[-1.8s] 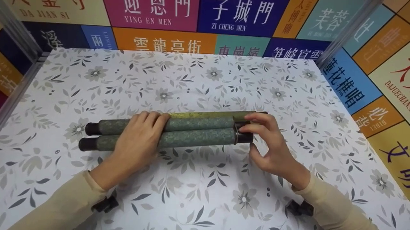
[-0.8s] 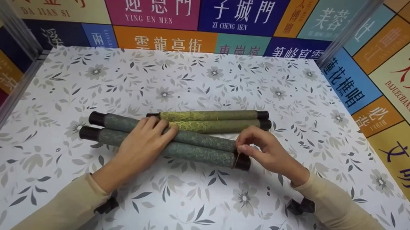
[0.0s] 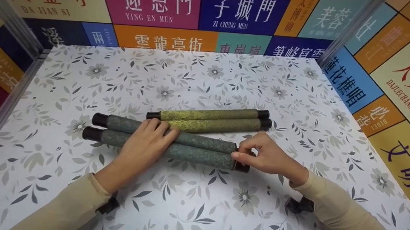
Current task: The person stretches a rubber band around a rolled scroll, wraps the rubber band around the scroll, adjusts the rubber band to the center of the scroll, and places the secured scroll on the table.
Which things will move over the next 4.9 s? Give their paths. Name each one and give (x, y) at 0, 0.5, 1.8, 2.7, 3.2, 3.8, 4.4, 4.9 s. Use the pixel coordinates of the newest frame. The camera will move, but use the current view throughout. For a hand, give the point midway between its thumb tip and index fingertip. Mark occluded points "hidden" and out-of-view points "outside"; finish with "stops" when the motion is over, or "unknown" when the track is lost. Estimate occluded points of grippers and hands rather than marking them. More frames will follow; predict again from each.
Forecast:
dark green rolled scroll: (167, 144) (168, 145) (160, 137) (156, 137) (153, 139) (151, 131) (155, 134) (157, 137)
thin rubber band: (235, 160) (238, 161) (245, 135) (240, 145) (237, 142) (246, 136) (242, 139) (243, 145)
left hand: (172, 130) (174, 131) (166, 124) (161, 130) (160, 137) (159, 124) (161, 124) (164, 129)
right hand: (246, 155) (247, 163) (240, 126) (235, 142) (236, 141) (241, 134) (235, 137) (241, 127)

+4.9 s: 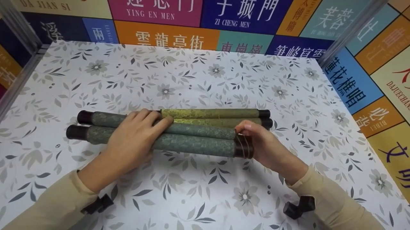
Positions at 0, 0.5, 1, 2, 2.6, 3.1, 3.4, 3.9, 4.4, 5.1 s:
dark green rolled scroll: (159, 135) (156, 133) (160, 138) (154, 137) (160, 141) (155, 139) (157, 144) (155, 146) (159, 146) (164, 155)
thin rubber band: (245, 145) (239, 144) (243, 156) (238, 147) (238, 148) (237, 147) (234, 148) (231, 155) (237, 149) (235, 169)
left hand: (165, 128) (161, 127) (166, 126) (163, 122) (162, 129) (161, 124) (166, 136) (174, 147) (161, 133) (165, 143)
right hand: (243, 127) (247, 132) (242, 142) (244, 138) (238, 136) (245, 137) (242, 135) (238, 146) (238, 133) (232, 140)

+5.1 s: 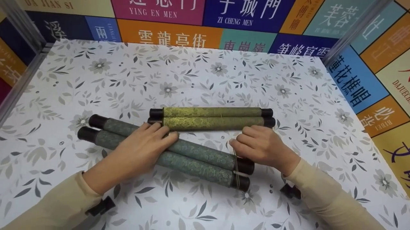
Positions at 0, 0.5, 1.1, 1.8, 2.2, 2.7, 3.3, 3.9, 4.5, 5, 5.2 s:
dark green rolled scroll: (166, 153) (163, 146) (160, 143) (156, 142) (155, 141) (157, 142) (153, 140) (155, 142) (160, 144) stops
thin rubber band: (236, 167) (231, 166) (229, 151) (229, 150) (227, 148) (229, 151) (226, 144) hidden hidden (228, 142) (227, 142)
left hand: (167, 141) (167, 136) (169, 141) (170, 141) (165, 132) (175, 140) (169, 140) (178, 146) (176, 146) (172, 144) (173, 143)
right hand: (234, 138) (230, 143) (240, 131) (235, 143) (236, 152) (234, 164) (222, 154) (219, 149) (225, 152) (227, 142) (230, 140)

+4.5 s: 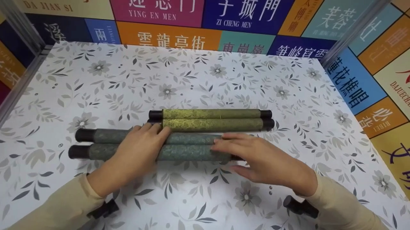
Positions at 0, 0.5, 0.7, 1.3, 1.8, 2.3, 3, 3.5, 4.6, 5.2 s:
dark green rolled scroll: (159, 146) (160, 145) (158, 146) (182, 139) (182, 142) (185, 143) (188, 145) (190, 140) (197, 139) (200, 145)
thin rubber band: hidden (227, 144) (226, 144) (241, 136) (244, 141) (240, 144) (240, 141) (240, 138) (236, 139) (233, 142)
left hand: (175, 148) (171, 146) (172, 145) (159, 139) (159, 139) (161, 138) (165, 140) (170, 135) (171, 134) (177, 139)
right hand: (224, 154) (226, 144) (229, 142) (246, 134) (236, 143) (238, 142) (230, 147) (240, 137) (239, 139) (220, 146)

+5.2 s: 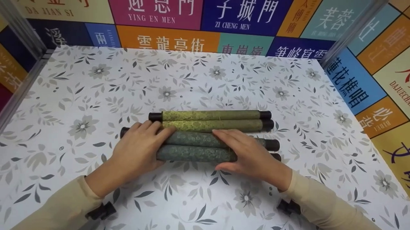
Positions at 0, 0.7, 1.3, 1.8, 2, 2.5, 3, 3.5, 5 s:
dark green rolled scroll: (199, 146) (198, 145) (200, 148) (209, 156) (214, 159) (210, 151) (216, 143) stops
thin rubber band: (232, 143) (228, 145) (221, 149) (226, 156) (225, 159) (221, 150) (226, 142) (224, 141) (222, 141)
left hand: (176, 141) (175, 142) (180, 144) (184, 151) (188, 154) (185, 147) (190, 141) stops
right hand: (219, 147) (228, 147) (229, 145) (222, 155) (217, 157) (231, 147) (235, 138) (233, 140) (237, 132)

